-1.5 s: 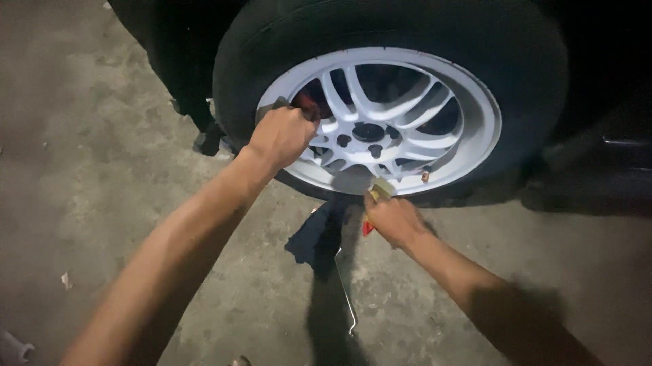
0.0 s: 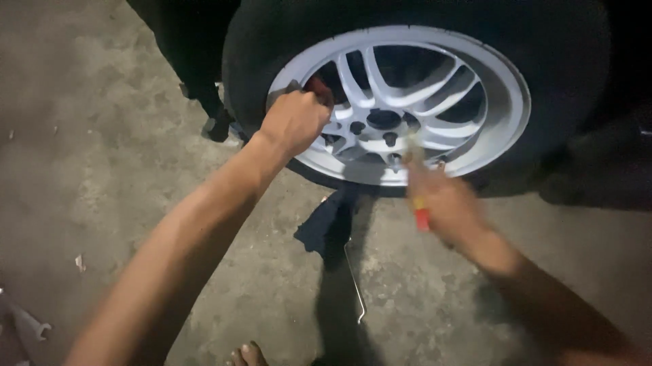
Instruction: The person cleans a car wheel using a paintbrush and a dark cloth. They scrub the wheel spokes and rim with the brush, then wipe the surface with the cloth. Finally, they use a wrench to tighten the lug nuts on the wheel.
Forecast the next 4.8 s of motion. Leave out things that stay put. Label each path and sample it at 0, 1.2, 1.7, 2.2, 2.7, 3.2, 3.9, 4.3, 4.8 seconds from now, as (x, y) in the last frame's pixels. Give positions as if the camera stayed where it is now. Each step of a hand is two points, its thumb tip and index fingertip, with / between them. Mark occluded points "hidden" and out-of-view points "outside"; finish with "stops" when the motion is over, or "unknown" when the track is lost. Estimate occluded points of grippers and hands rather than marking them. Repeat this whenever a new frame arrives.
yellow paintbrush with red tip: (416, 175) (413, 227) stops
dark cloth: (327, 226) (323, 227) (410, 84) (351, 77) (313, 120) (311, 152) (368, 180) (369, 178) (440, 183)
left hand: (321, 115)/(314, 128) (325, 117)/(318, 131) (323, 121)/(319, 127) (257, 33)/(259, 45) (285, 36)/(287, 43) (287, 23)/(292, 30) (307, 37)/(301, 36) (323, 147)/(326, 112) (329, 140)/(329, 106)
right hand: (408, 193)/(405, 171) (354, 221)/(357, 212) (485, 95)/(486, 78) (327, 92)/(357, 89) (281, 128)/(307, 102) (289, 167)/(301, 136) (358, 181)/(345, 176) (356, 200)/(357, 199) (417, 199)/(423, 193)

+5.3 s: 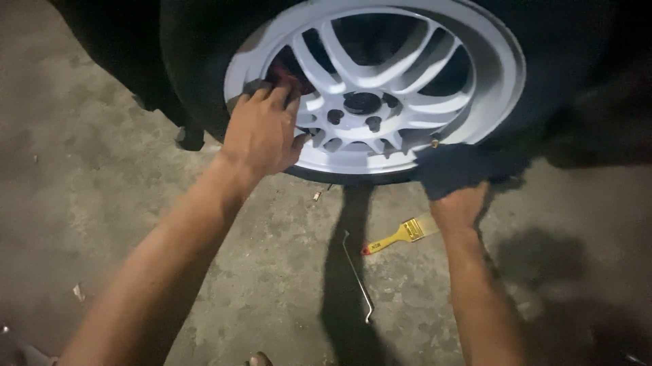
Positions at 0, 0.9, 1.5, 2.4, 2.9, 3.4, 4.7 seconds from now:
dark cloth: (464, 168) (363, 51) (409, 60) (452, 75) (430, 105) (385, 81) (421, 96)
left hand: (304, 139)/(297, 97) (295, 153)/(298, 106) (289, 147)/(296, 103) (298, 146)/(299, 98) (298, 149)/(299, 103) (290, 152)/(296, 104) (295, 156)/(298, 102)
right hand: (428, 178)/(455, 178) (374, 95)/(380, 98) (391, 90)/(402, 111) (395, 91)/(417, 67) (381, 130)/(391, 107) (345, 80)/(345, 47) (466, 51)/(471, 56)

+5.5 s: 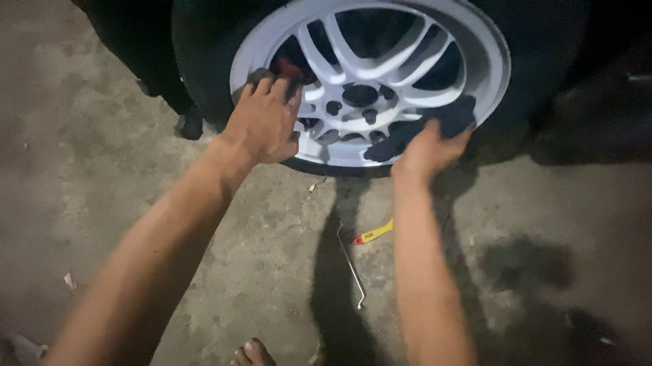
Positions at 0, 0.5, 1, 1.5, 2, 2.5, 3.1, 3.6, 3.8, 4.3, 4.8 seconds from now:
dark cloth: (423, 127) (403, 139) (423, 128) (398, 141) (387, 150) (395, 139) (372, 164) (374, 155) (381, 151) (330, 172) (324, 167)
right hand: (424, 122)/(461, 120) (407, 133)/(451, 115) (414, 136)/(440, 121) (399, 138)/(441, 129) (377, 176)/(392, 150) (399, 139)/(400, 140) (378, 154)/(378, 165) (368, 162)/(374, 159) (367, 167)/(376, 163) (345, 151)/(360, 156) (342, 139)/(354, 137)

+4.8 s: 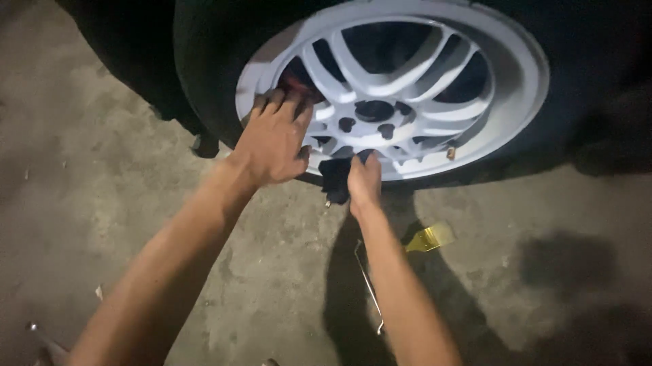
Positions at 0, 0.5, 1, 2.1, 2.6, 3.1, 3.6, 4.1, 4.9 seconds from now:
dark cloth: (339, 178) (365, 168) (350, 180) (315, 174) (323, 176) (313, 158) (288, 178) (307, 169) (301, 184)
left hand: (310, 153)/(312, 103) (312, 154)/(311, 107) (312, 154)/(309, 105) (309, 157)/(307, 106) (306, 157)/(308, 105) (300, 152)/(311, 106) (282, 144)/(310, 109) (282, 147)/(306, 109) (288, 138)/(306, 113)
right hand: (358, 149)/(371, 144) (365, 179)/(371, 165) (360, 169)/(360, 174) (325, 164)/(326, 152) (330, 160)/(334, 150) (300, 173)/(315, 159) (296, 154)/(292, 151) (307, 133)/(299, 140) (303, 179)/(309, 165)

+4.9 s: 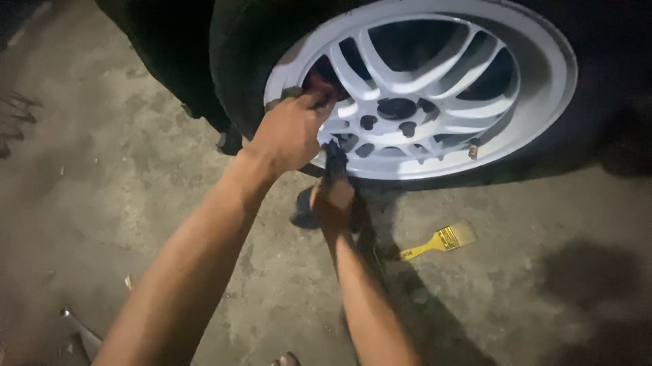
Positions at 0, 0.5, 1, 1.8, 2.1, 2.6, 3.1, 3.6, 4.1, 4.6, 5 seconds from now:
dark cloth: (322, 183) (314, 125) (345, 130) (333, 108) (331, 107) (339, 112) (355, 114) (359, 107) (360, 61) (354, 77) (442, 66)
left hand: (314, 137)/(331, 112) (280, 104)/(283, 103) (287, 114)/(288, 110) (286, 122)/(287, 112) (291, 127)/(299, 106) (294, 132)/(309, 107) (305, 128)/(324, 103) (305, 127)/(323, 97) (308, 148)/(318, 123) (318, 136)/(326, 116) (305, 136)/(308, 121)
right hand: (324, 178)/(330, 164) (297, 159)/(302, 137) (326, 163)/(326, 151) (322, 149)/(320, 124) (321, 147)/(323, 127) (327, 144)/(326, 130) (333, 146)/(333, 131) (333, 138)/(329, 130) (330, 90)/(325, 65) (333, 105)/(345, 75) (405, 85)/(440, 57)

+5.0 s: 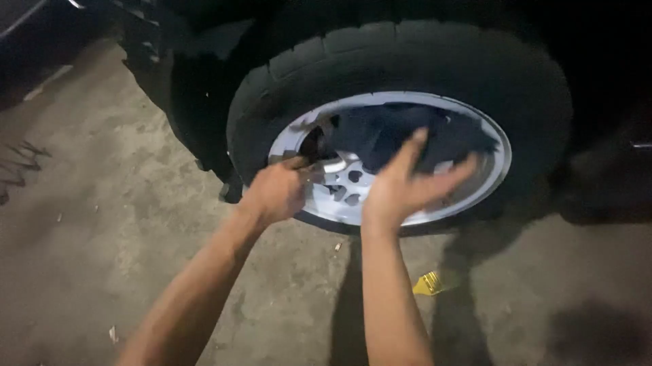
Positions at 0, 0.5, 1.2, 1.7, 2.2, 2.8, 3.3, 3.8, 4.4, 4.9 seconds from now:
dark cloth: (407, 137) (300, 183) (434, 203) (398, 221) (439, 297) stops
silver offset ring wrench: (377, 323) (377, 323) (377, 323) (377, 323) (382, 329) (432, 208) (398, 187) (395, 186) (402, 189) (403, 187)
left hand: (301, 187)/(304, 175) (303, 152)/(297, 132) (328, 178)/(325, 165) (326, 168)/(321, 173) (330, 176)/(323, 177) (345, 189)/(332, 160) (346, 179)/(332, 158) (347, 175)/(336, 160) (349, 174)/(335, 160) (343, 174)/(335, 158)
right hand: (381, 150)/(405, 131) (280, 192)/(289, 175) (437, 218)/(437, 211) (396, 215)/(398, 213) (388, 300)/(392, 302) (420, 206)/(411, 198) (392, 185)/(386, 188) (394, 189)/(387, 187) (399, 191)/(397, 189) (399, 191)/(396, 187)

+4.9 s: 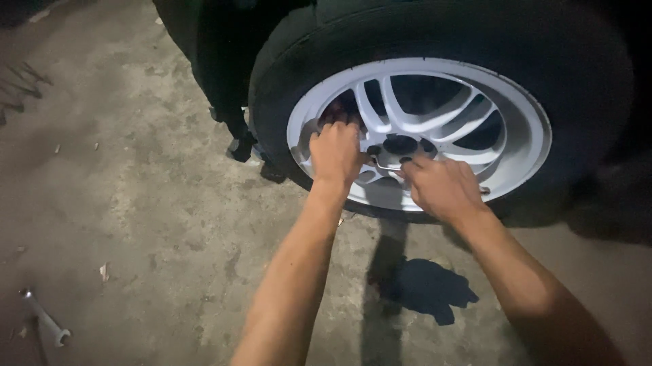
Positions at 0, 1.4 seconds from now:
silver offset ring wrench: (423, 175) (454, 157)
right hand: (414, 179)/(411, 175) (437, 155)/(436, 157)

